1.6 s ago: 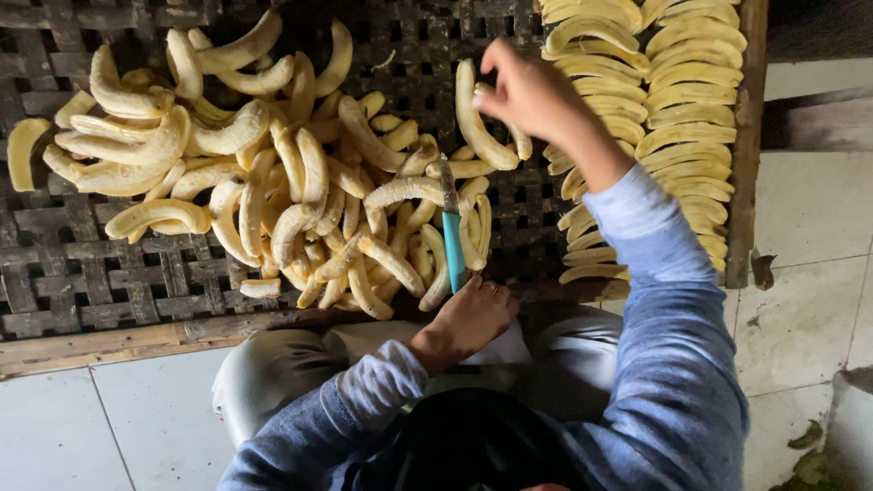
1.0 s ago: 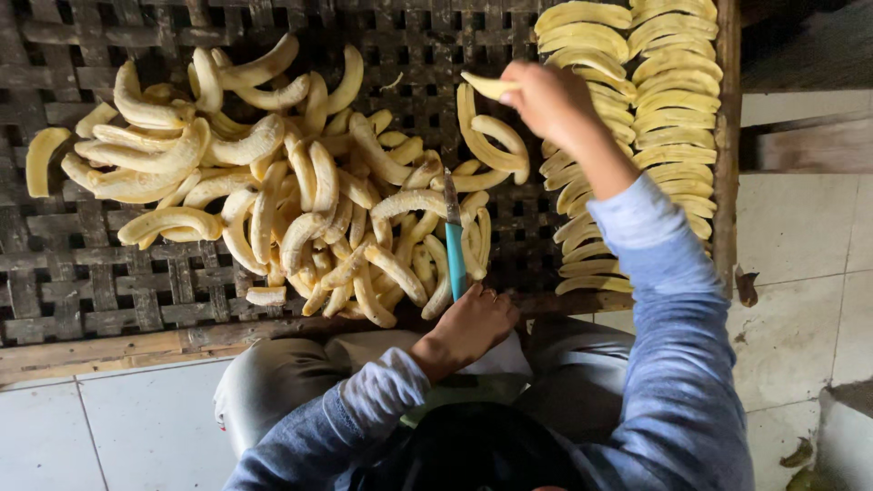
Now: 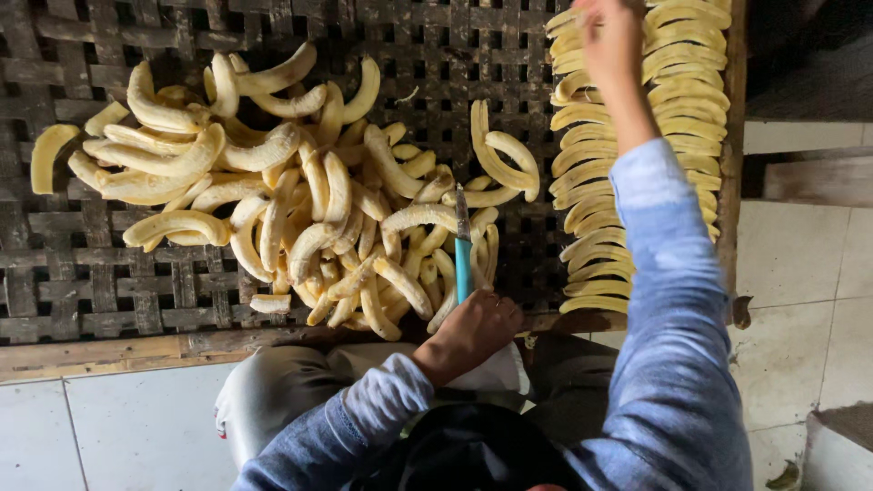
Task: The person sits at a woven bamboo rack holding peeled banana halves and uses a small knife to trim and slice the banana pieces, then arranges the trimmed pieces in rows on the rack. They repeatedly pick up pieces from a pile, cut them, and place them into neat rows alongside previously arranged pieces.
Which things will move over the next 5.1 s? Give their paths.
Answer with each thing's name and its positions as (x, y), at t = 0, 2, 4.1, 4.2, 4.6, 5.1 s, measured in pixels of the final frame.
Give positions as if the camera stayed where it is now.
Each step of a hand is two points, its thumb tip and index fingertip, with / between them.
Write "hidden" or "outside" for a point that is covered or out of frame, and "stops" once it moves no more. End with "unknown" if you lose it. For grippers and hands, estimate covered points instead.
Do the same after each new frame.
long curved banana slice: (492, 161) (584, 30) hidden hidden outside outside
left hand: (500, 326)/(503, 320) (502, 325)/(502, 320) (414, 216)/(427, 192) (404, 218)/(415, 197) (427, 250)/(444, 204) (465, 318)/(469, 290)

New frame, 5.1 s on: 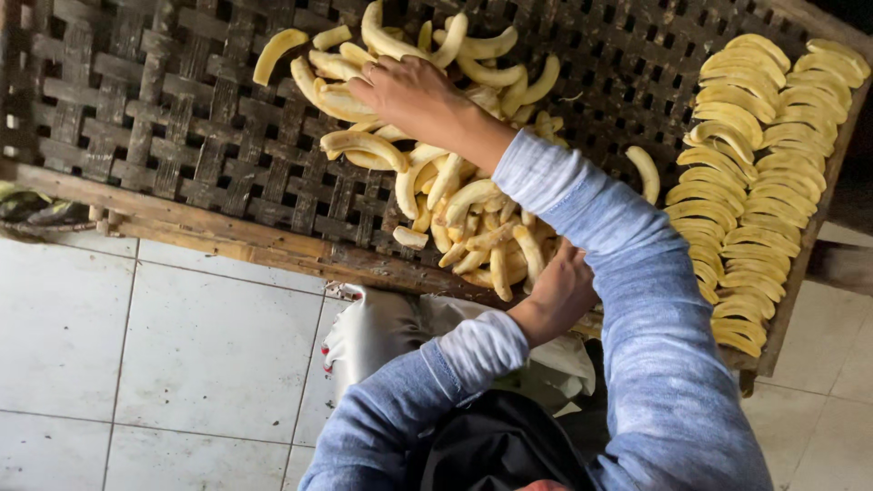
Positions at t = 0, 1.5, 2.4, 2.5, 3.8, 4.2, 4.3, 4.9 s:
flat yellow banana slice: (357, 85) (765, 27) stops
curved banana half: (382, 40) (382, 40) (379, 30) (377, 32) hidden (782, 14) (779, 15) hidden
left hand: (584, 296)/(589, 275) (576, 269)/(601, 236) (577, 252)/(589, 227) (577, 251)/(586, 229) (570, 255)/(589, 230) (567, 258)/(586, 230) (570, 256)/(587, 229) (570, 250)/(591, 222)
right hand: (373, 106)/(356, 78) outside (401, 66)/(388, 36) (391, 74)/(377, 40) unknown

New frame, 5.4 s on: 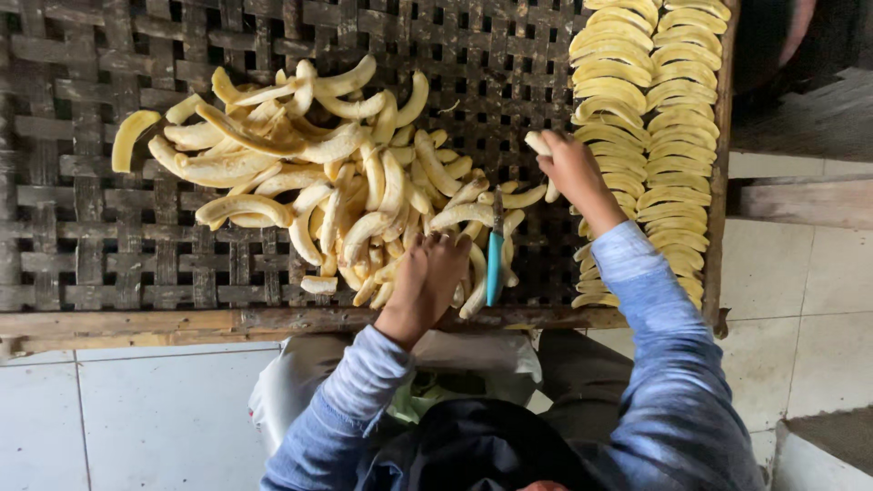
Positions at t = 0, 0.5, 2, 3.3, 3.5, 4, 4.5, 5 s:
small knife with teal handle: (494, 247) (494, 247) (431, 342) hidden hidden hidden (375, 227) (401, 242)
curved peeled banana: (546, 154) (424, 195) (363, 324) (339, 256) (335, 250) (327, 264) (334, 270) (375, 270)
left hand: (457, 270)/(462, 241) (434, 184)/(423, 153) (307, 281)/(335, 259) (289, 214)/(308, 207) (288, 212)/(306, 206) (291, 214)/(301, 212) (291, 224)/(325, 197) (330, 234)/(375, 210)
right hand: (538, 155)/(542, 132) (483, 210)/(486, 185) (436, 372)/(427, 326) (378, 303)/(358, 269) (359, 288)/(334, 256) (326, 260)/(296, 231) (352, 227)/(331, 189) (372, 270)/(374, 256)

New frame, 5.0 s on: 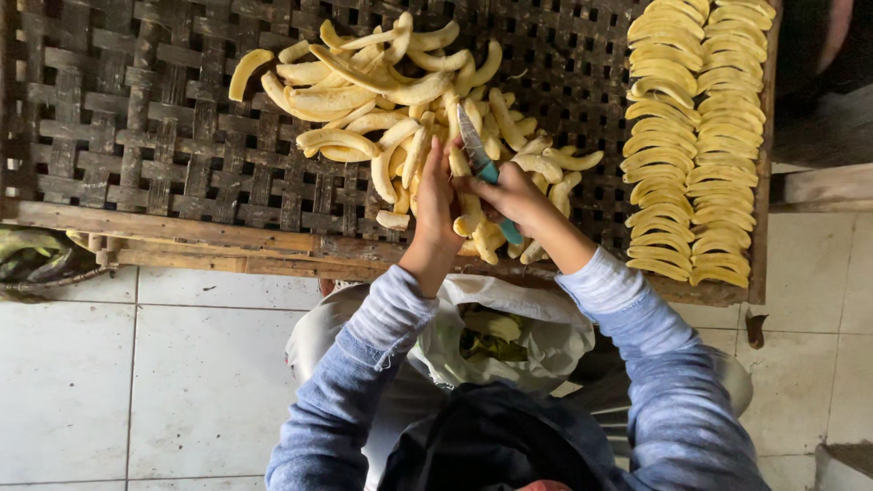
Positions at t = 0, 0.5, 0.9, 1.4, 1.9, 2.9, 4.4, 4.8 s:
small knife with teal handle: (484, 168) (490, 149) (515, 199) (529, 192) (530, 103) (544, 92) (507, 167) (508, 165)
curved peeled banana: (464, 184) (466, 178) (448, 148) (449, 138) (496, 85) outside stops
peeled banana: (506, 120) (506, 120) (506, 120) (506, 120) (509, 110) (516, 90) (458, 109) (472, 114)
left hand: (432, 141)/(468, 130) (465, 141)/(476, 147) (450, 142)/(454, 135) (455, 137)/(455, 127) (474, 112)/(465, 108) (465, 109)/(465, 109) (424, 70)/(436, 61) (441, 68)/(457, 62)
right hand: (462, 183)/(460, 177) (470, 155)/(474, 151) (498, 210)/(520, 199) (504, 194)/(515, 186) (501, 97)/(498, 101) (514, 106)/(528, 102) (516, 179)/(517, 152) (511, 170)/(512, 143)

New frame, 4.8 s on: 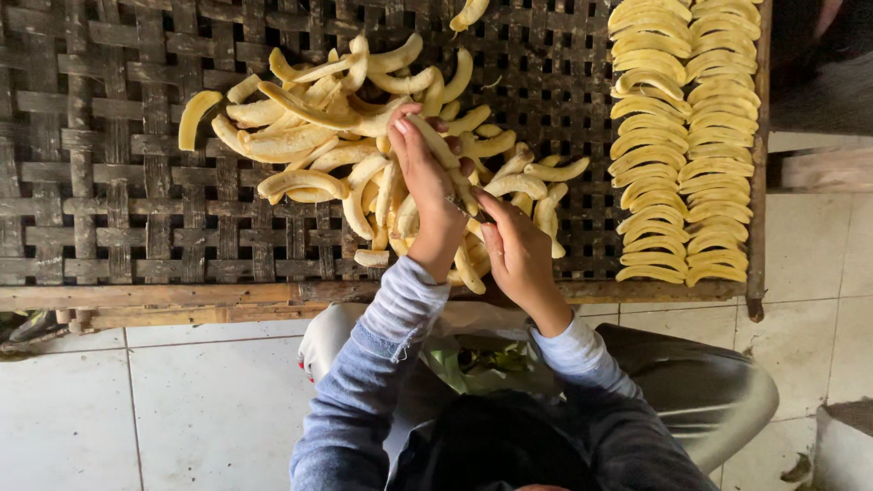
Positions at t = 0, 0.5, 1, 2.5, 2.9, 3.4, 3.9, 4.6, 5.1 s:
small knife with teal handle: (482, 217) hidden hidden (528, 165) (533, 131) (548, 146) (505, 155) (482, 53) (483, 37)
peeled banana: (441, 153) (459, 166) (476, 174) (496, 212) (499, 203) (490, 211) (478, 166) outside outside
peeled banana: (460, 75) (460, 75) (460, 75) (460, 75) (460, 75) (460, 75) (460, 75) (459, 78) (460, 36)
left hand: (398, 119)/(416, 108) (420, 126)/(438, 117) (450, 131)/(466, 127) (454, 118)/(535, 157) (449, 117)/(537, 149) (442, 133)/(509, 151) (425, 132)/(454, 123) (405, 128)/(413, 116) (408, 129)/(411, 125)
right hand: (486, 222)/(484, 194) (484, 202)/(480, 168) (494, 179)/(487, 147) (519, 178)/(518, 159) (523, 152)/(530, 133) (531, 167)/(527, 156) (486, 154)/(498, 168) (440, 46)/(467, 51) (437, 21)/(473, 13)

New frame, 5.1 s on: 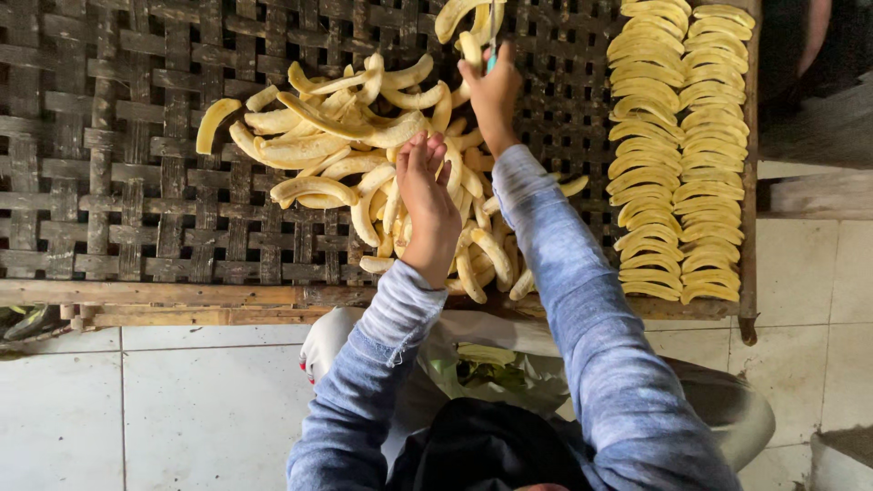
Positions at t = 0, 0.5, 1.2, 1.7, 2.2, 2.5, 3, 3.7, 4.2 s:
small knife with teal handle: (492, 59) (503, 121) (479, 242) (475, 238) hidden hidden hidden (499, 156) (501, 82)
peeled banana: (471, 57) (471, 156) (437, 174) (437, 176) (445, 177) (456, 179) (464, 197) (469, 192) (458, 101)
left hand: (420, 141)/(422, 137) (407, 121)/(428, 75) (378, 139)/(406, 127) (380, 141)/(405, 133) (396, 134)/(419, 130) (417, 132)/(437, 135) (459, 140)/(470, 147) (434, 135)/(484, 123) (404, 149)/(429, 130)
right hand: (451, 42)/(484, 37) (472, 130)/(471, 115) (492, 256)/(486, 222) (486, 249)/(482, 215) (482, 221)/(477, 188) (483, 204)/(473, 168) (497, 185)/(482, 151) (486, 160)/(492, 162) (467, 67)/(471, 69)

